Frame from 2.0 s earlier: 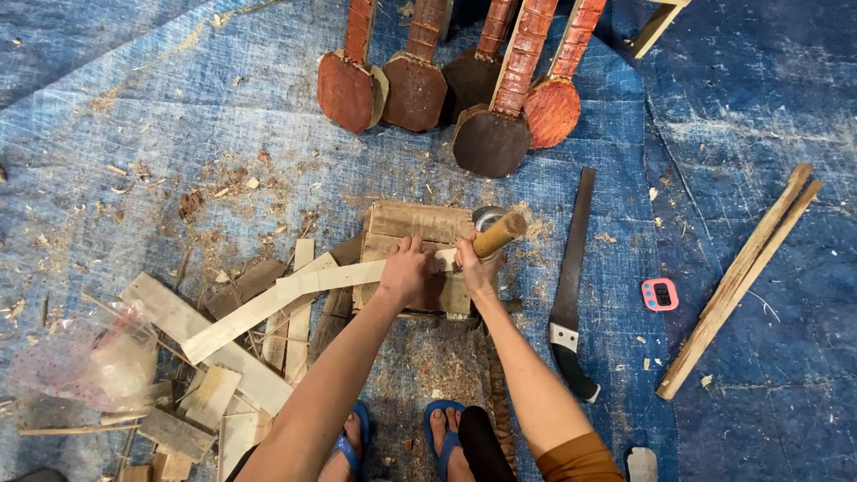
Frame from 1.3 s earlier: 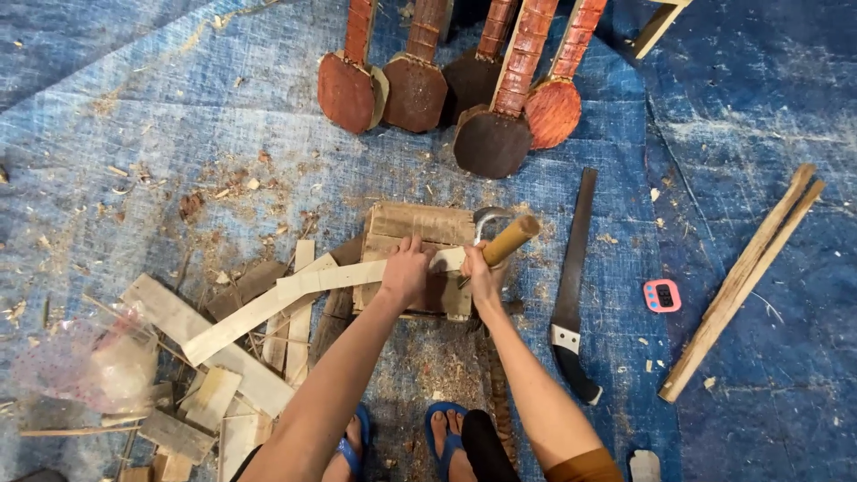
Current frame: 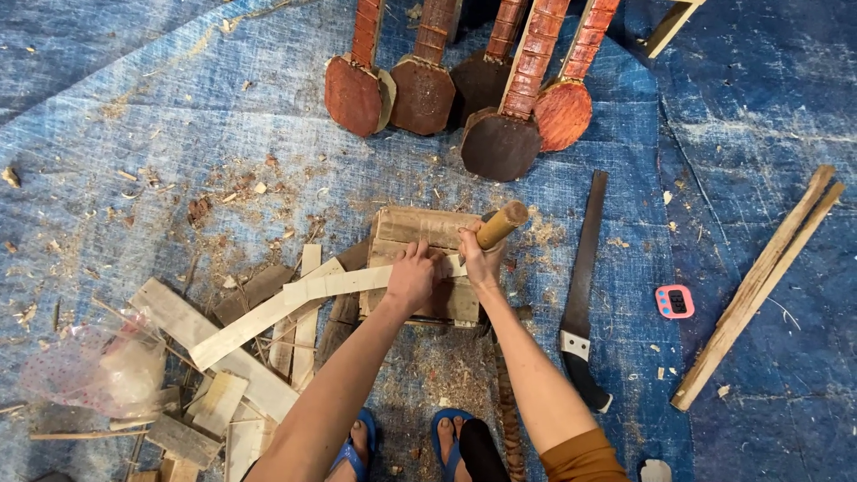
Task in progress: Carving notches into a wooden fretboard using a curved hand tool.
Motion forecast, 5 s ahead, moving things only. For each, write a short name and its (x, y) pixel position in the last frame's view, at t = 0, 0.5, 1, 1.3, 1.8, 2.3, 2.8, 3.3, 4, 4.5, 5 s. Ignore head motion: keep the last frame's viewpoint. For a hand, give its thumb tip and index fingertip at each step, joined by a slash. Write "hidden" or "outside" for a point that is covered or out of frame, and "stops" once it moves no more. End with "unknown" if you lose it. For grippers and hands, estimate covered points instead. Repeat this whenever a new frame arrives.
pale wooden fretboard strip: (372, 278) (374, 277) (373, 279) (374, 277) (378, 277) (376, 278) (373, 266) (374, 256) (370, 253) (379, 249) (380, 246)
chisel with wooden handle: (485, 242) (492, 248) (494, 257) (498, 278) (546, 304) (554, 320) (549, 327) (537, 328) stops
curved billhook knife: (493, 227) (493, 227) (493, 227) (493, 227) (493, 227) (493, 227) (493, 227) (493, 227) (500, 337) (527, 338) (486, 316)
left hand: (430, 275)/(437, 259) (427, 273)/(436, 261) (429, 272)/(436, 262) (431, 276)/(435, 260) (400, 284)/(413, 245) (349, 299)/(355, 266) (345, 287)/(350, 260) (354, 278)/(356, 246) (343, 278)/(348, 246) (351, 271)/(359, 239) (354, 264)/(361, 232)
right hand: (462, 227)/(469, 240) (466, 235)/(472, 249) (470, 241)/(476, 258) (475, 260)/(477, 270) (521, 287)/(522, 294) (528, 313)/(540, 316) (534, 329)/(547, 329) (514, 349)/(522, 347) (497, 379)/(510, 374) (517, 372)/(520, 374) (483, 347)/(481, 350)

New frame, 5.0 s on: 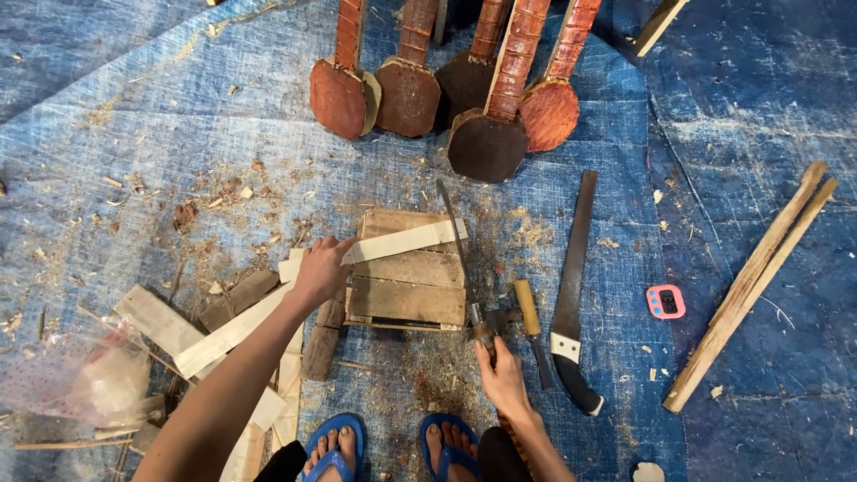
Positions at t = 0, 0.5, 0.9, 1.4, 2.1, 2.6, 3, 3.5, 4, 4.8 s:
pale wooden fretboard strip: (374, 249) (376, 244) (368, 246) (368, 246) (368, 246) (369, 247) (370, 245) (369, 247) (369, 247) (377, 304)
curved billhook knife: (477, 316) (475, 315) (473, 316) (473, 311) (473, 305) (475, 302) (475, 297) (473, 299) (473, 298) (501, 347)
left hand: (347, 267)/(354, 236) (359, 255)/(377, 222) (412, 238)/(417, 221) (413, 236)/(413, 225) (411, 237)/(413, 224) (413, 236)/(415, 225) (414, 237)/(416, 222) (412, 236)/(413, 223) (413, 237)/(412, 226) (419, 305)/(433, 274)
right hand: (477, 348)/(476, 351) (477, 345)/(484, 347) (474, 347)/(480, 347) (473, 342)/(476, 343) (475, 337)/(475, 340) (476, 334)/(478, 339) (475, 331)/(474, 336) (474, 332)/(475, 334) (476, 330)/(476, 334) (508, 400)/(529, 388)

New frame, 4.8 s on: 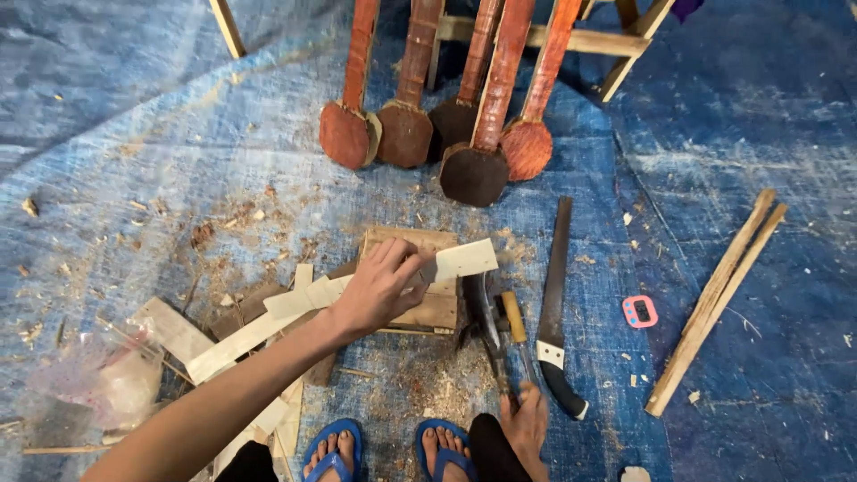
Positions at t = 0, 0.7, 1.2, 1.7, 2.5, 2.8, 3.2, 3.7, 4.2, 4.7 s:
pale wooden fretboard strip: (384, 281) (430, 333) (449, 298) (357, 269) (358, 237) (426, 188) (442, 206) (430, 218) (432, 223) (432, 229)
curved billhook knife: (494, 345) (491, 364) (491, 364) (491, 364) (491, 364) (491, 364) (491, 364) (486, 355) (490, 354) (482, 327)
left hand: (419, 285)/(430, 256) (425, 358)/(423, 300) (417, 319)/(428, 255) (333, 292)/(351, 249) (340, 257)/(356, 216) (277, 172)/(277, 105) (431, 167)/(437, 157) (430, 198)/(425, 186) (419, 219)/(410, 209) (419, 227)/(410, 221)
right hand: (502, 395)/(522, 384) (515, 295)/(508, 288) (590, 288)/(580, 262) (550, 254)/(538, 246) (505, 263)/(498, 242) (534, 253)/(538, 237) (470, 271)/(510, 227) (487, 402)/(504, 386) (490, 397)/(495, 388) (476, 351)/(478, 348)

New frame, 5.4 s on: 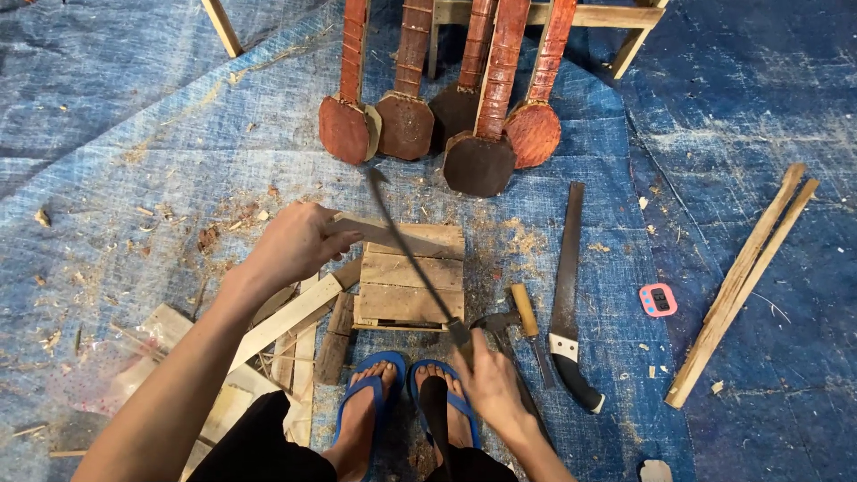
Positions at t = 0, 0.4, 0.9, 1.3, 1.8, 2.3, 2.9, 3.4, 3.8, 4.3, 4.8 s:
pale wooden fretboard strip: (384, 236) (387, 229) (396, 224) (387, 223) (380, 222) (378, 223) (382, 225) (380, 223) (375, 217) stops
curved billhook knife: (453, 321) (460, 314) (462, 310) (459, 311) (451, 314) (445, 313) (432, 314) (443, 316) (471, 311) (470, 312) (423, 311)
left hand: (352, 241)/(347, 239) (374, 232)/(365, 236) (373, 229)/(367, 232) (363, 226)/(351, 241) (352, 222)/(340, 239) (351, 222)/(340, 239) (354, 226)/(352, 234) (349, 219)/(337, 238) (346, 216)/(334, 236) (351, 199)/(337, 236) (319, 195)/(337, 231)
right hand: (458, 354)/(462, 343) (458, 346)/(467, 347) (465, 345)/(469, 340) (459, 347)/(463, 343) (455, 351)/(461, 343) (446, 351)/(449, 346) (439, 355)/(447, 346) (446, 354)/(452, 349) (472, 344)/(479, 344) (470, 342)/(478, 348) (431, 347)/(436, 339)

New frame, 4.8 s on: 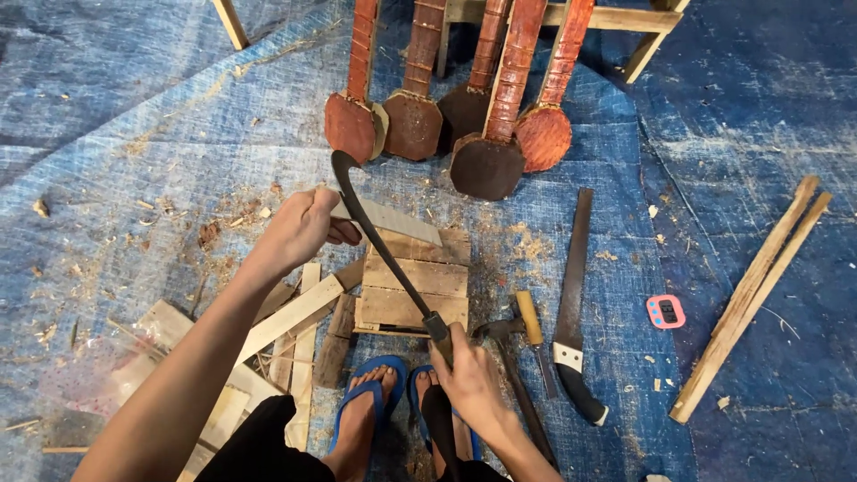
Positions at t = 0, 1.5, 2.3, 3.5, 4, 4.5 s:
pale wooden fretboard strip: (386, 218) (402, 207) (385, 218) (383, 224) stops
curved billhook knife: (430, 315) (470, 312) (453, 319) (448, 326) (442, 336) (443, 341)
left hand: (329, 196)/(346, 232) (396, 197)/(395, 192) (356, 215)/(358, 209) (354, 223)/(355, 210) (352, 227)/(351, 222) (348, 227)/(353, 215)
right hand: (437, 352)/(442, 344) (468, 344)/(477, 354) (457, 357)/(459, 350) (451, 365)/(452, 362) (443, 374)/(447, 366) (445, 377)/(447, 369)

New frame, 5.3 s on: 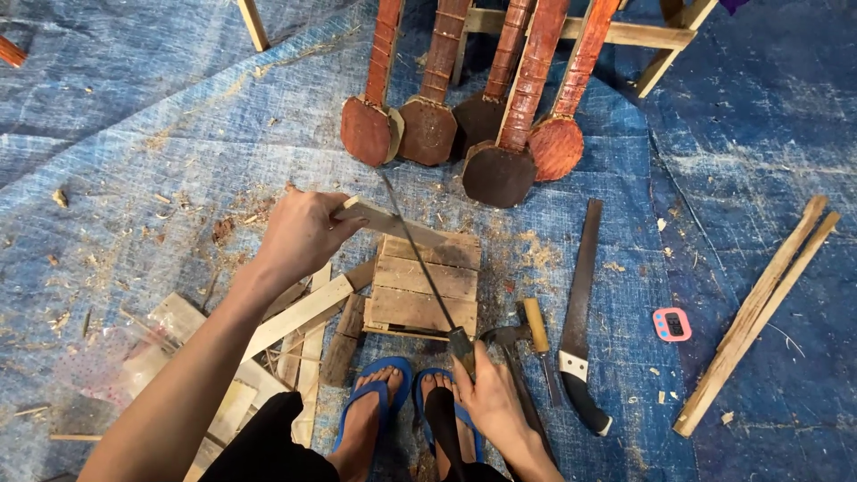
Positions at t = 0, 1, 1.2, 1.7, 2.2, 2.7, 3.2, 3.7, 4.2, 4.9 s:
curved billhook knife: (455, 331) (461, 323) (447, 323) (458, 315) (460, 317) (464, 320) (466, 324) (466, 316) (459, 319) (433, 324)
left hand: (355, 225)/(355, 217) (360, 226)/(356, 219) (359, 224)/(355, 215) (347, 226)/(344, 217) (352, 228)/(348, 219) (352, 229)/(347, 224) (350, 227)/(343, 221) (337, 224)/(326, 222) (342, 226)/(335, 224) (358, 227)/(352, 226)
right hand: (459, 367)/(464, 359) (463, 356)/(469, 354) (448, 358)/(453, 353) (458, 346)/(465, 347) (459, 346)/(462, 350) (462, 355)/(470, 356) (463, 354)/(468, 358) (465, 346)/(471, 348) (461, 353)/(467, 348) (436, 361)/(443, 353)

